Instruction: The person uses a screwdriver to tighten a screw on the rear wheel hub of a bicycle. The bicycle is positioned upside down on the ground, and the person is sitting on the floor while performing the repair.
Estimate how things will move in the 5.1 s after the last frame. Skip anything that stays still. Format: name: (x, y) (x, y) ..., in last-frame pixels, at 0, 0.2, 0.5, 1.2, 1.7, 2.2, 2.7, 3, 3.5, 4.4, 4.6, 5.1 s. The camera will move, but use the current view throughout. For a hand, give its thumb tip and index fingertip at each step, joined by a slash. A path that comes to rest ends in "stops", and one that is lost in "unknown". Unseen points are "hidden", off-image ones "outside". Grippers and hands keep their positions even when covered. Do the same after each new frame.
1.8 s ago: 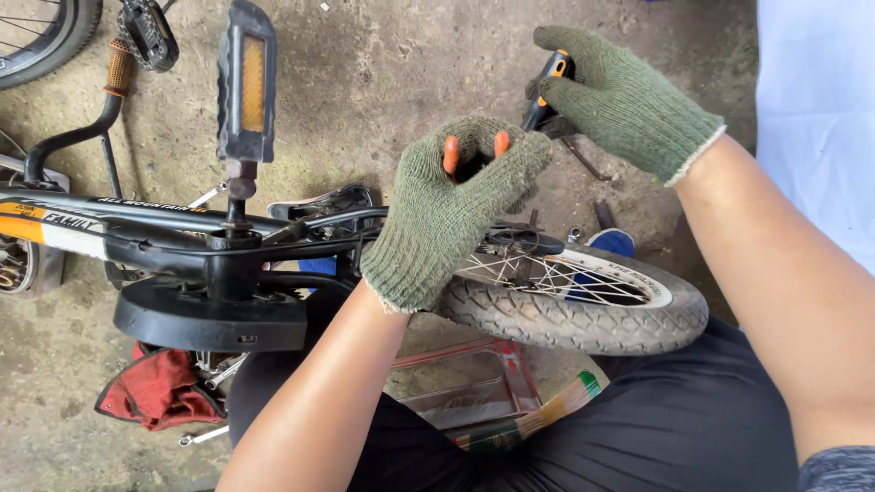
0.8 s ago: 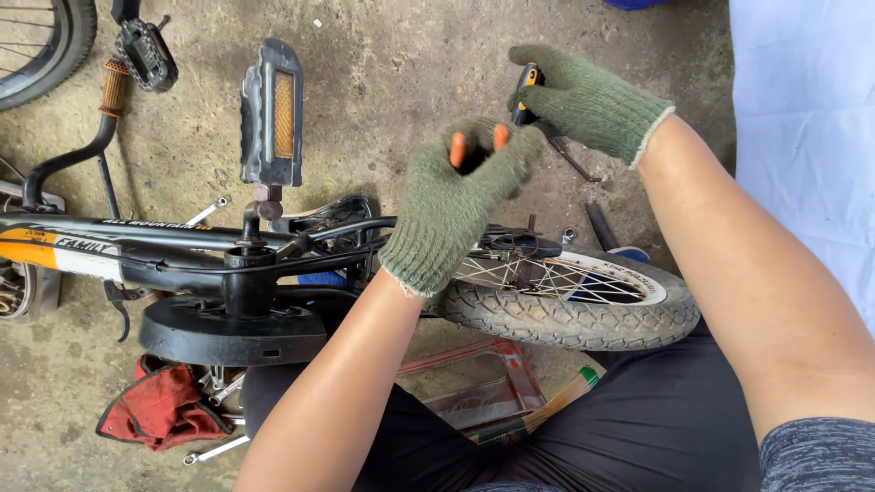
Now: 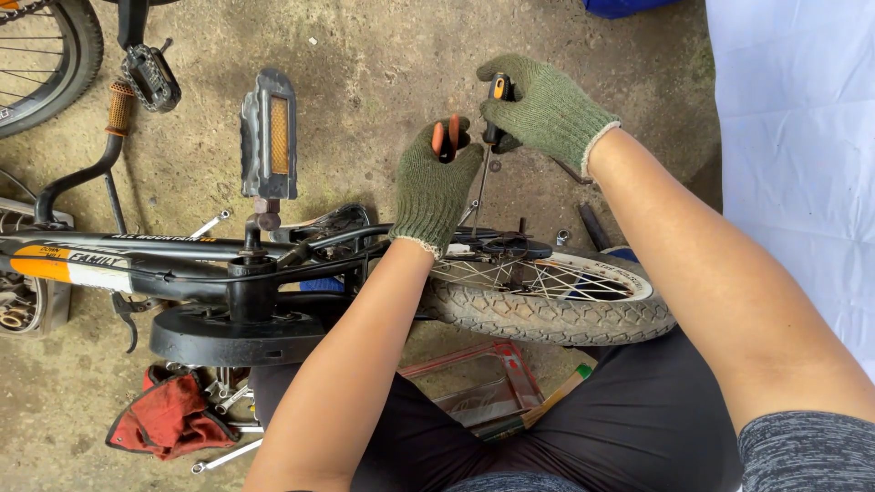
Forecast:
black and orange screwdriver: (491, 137) (492, 135) (496, 134) (496, 134) (495, 133) (494, 132) (496, 133) (495, 132) (497, 133) (499, 132) (502, 130) (506, 125)
orange-handled pliers: (446, 139) (467, 150) (475, 155) stops
left hand: (479, 152)/(468, 129) (494, 167)/(484, 156) (495, 168)/(486, 175) (498, 173)/(485, 172) (498, 173)/(485, 174) (496, 172)/(486, 169) (496, 171)/(484, 176) (495, 172)/(481, 177) (495, 169)/(476, 182) (495, 180)/(477, 186) stops
right hand: (491, 110)/(484, 75) (492, 109)/(486, 75) (497, 108)/(495, 71) (498, 104)/(503, 97) (492, 98)/(490, 83) (493, 102)/(498, 76) (492, 99)/(493, 75) (490, 100)/(490, 65) (495, 100)/(494, 64) (504, 100)/(496, 66) (497, 95)/(502, 76) (507, 92)/(517, 75)

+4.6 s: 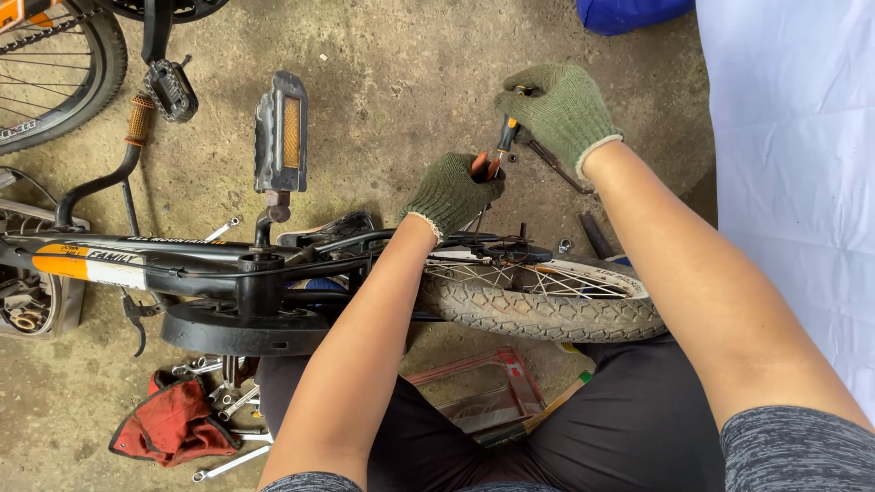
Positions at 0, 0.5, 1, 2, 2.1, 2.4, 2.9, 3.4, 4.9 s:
right hand: (502, 104)/(507, 87) (512, 101)/(521, 86) (516, 101)/(505, 72) (509, 99)/(502, 73) (507, 102)/(500, 76) (509, 98)/(499, 74) (507, 100)/(496, 76) (508, 104)/(499, 78) (498, 102)/(487, 77)

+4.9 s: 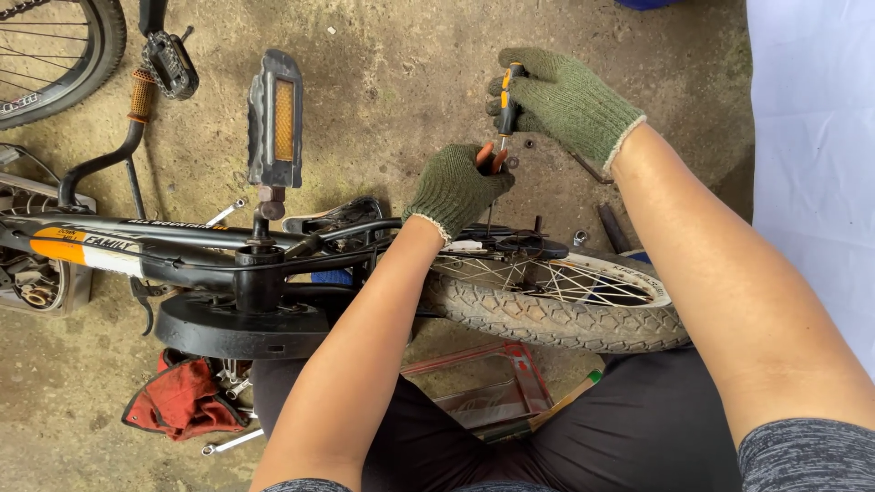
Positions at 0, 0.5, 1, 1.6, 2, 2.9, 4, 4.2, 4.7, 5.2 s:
right hand: (510, 88)/(499, 59) (513, 84)/(497, 55) (516, 86)/(501, 63) (506, 84)/(498, 50) (515, 91)/(519, 64) (507, 87)/(499, 48) (505, 89)/(501, 57) stops

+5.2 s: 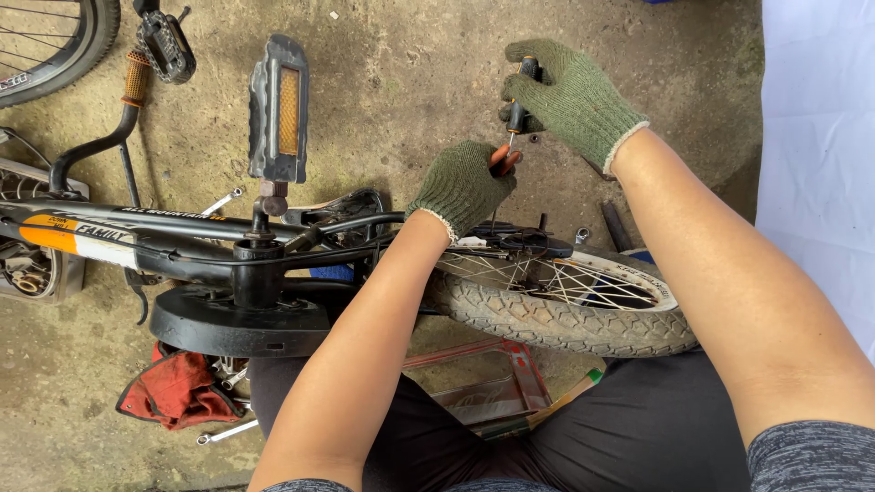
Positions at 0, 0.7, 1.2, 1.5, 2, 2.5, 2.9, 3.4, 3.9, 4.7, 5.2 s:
black and orange screwdriver: (515, 123) (519, 123) (517, 123) (516, 122) (551, 77) (751, 184) (611, 166) (616, 155) (609, 152) (550, 128) (538, 83)
orange-handled pliers: (503, 161) (504, 165) (503, 167) (504, 165) (507, 153) (498, 154) (544, 149) (508, 138) (471, 164) (511, 126) (521, 119)
left hand: (509, 176)/(499, 175) (509, 178)/(503, 177) (507, 180)/(503, 178) (507, 178)/(496, 180) (523, 168)/(517, 164) (530, 165)/(527, 131) (584, 155)/(581, 114) (547, 145)/(544, 96) (510, 168)/(500, 123) (537, 128)/(529, 113) (548, 116)/(546, 115)
right hand: (514, 90)/(511, 55) (519, 87)/(525, 50) (521, 77)/(520, 57) (508, 83)/(519, 56) (551, 24)/(551, 16) (758, 163)/(768, 123) (572, 190)/(593, 126) (630, 106)/(648, 105) (632, 108)/(655, 59) (554, 102)/(577, 52) (530, 111)/(530, 55)

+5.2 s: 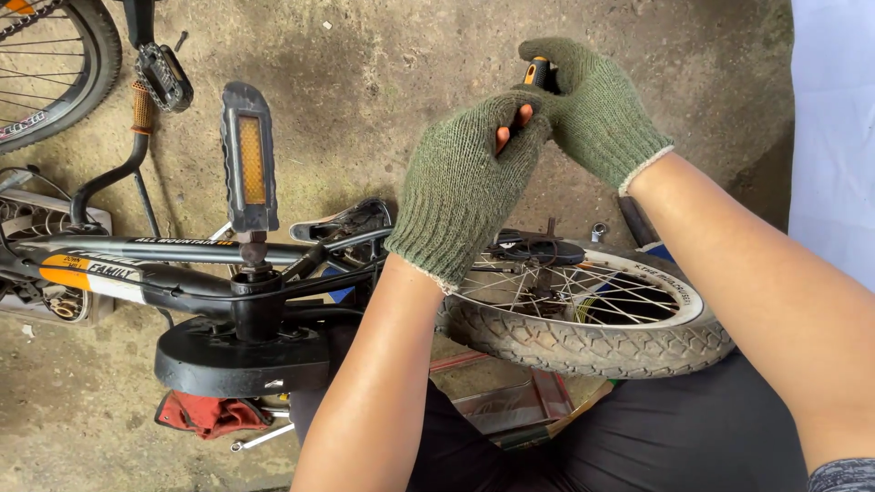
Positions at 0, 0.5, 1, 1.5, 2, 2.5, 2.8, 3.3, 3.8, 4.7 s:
black and orange screwdriver: (533, 82) (520, 82) (517, 72) (512, 70) (528, 69) (525, 72) (514, 70) (526, 72) (533, 79) (523, 68)
left hand: (540, 125)/(539, 121) (537, 129)/(535, 111) (532, 125)/(531, 122) (531, 126)/(522, 124) (528, 132)/(527, 117) (535, 130)/(529, 126) (531, 127)/(525, 127) (531, 135)/(529, 117) stops
right hand: (526, 112)/(522, 53) (513, 124)/(501, 59) (500, 89)/(497, 59) (499, 100)/(496, 62) (519, 84)/(506, 74) (510, 88)/(498, 55) (503, 101)/(489, 64) (515, 95)/(507, 65) (511, 100)/(505, 56) (513, 89)/(508, 63)

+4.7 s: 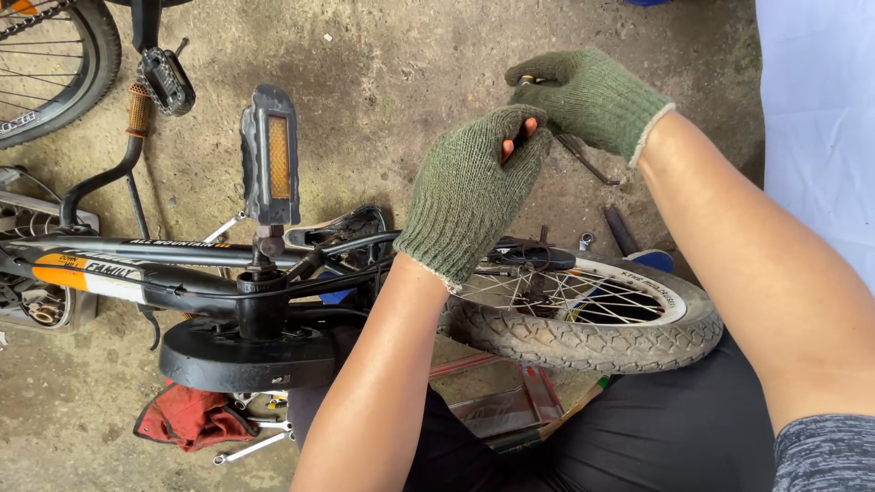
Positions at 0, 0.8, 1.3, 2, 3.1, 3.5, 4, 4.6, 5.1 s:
black and orange screwdriver: (526, 82) (505, 95) (511, 84) (539, 90) (535, 83) (552, 91) (513, 89) (523, 83) (537, 83)
left hand: (534, 147)/(533, 124) (548, 153)/(548, 137) (547, 150)/(546, 132) (545, 144)/(545, 134) (548, 146)/(548, 130) (554, 145)/(552, 132) (549, 145)/(550, 131) (553, 148)/(550, 130) (550, 144)/(548, 123)
right hand: (517, 102)/(511, 77) (505, 101)/(490, 70) (505, 100)/(495, 75) (523, 103)/(531, 88) (525, 108)/(524, 89) (535, 111)/(539, 108) (516, 99)/(496, 74) (505, 98)/(495, 62) (517, 103)/(509, 92)

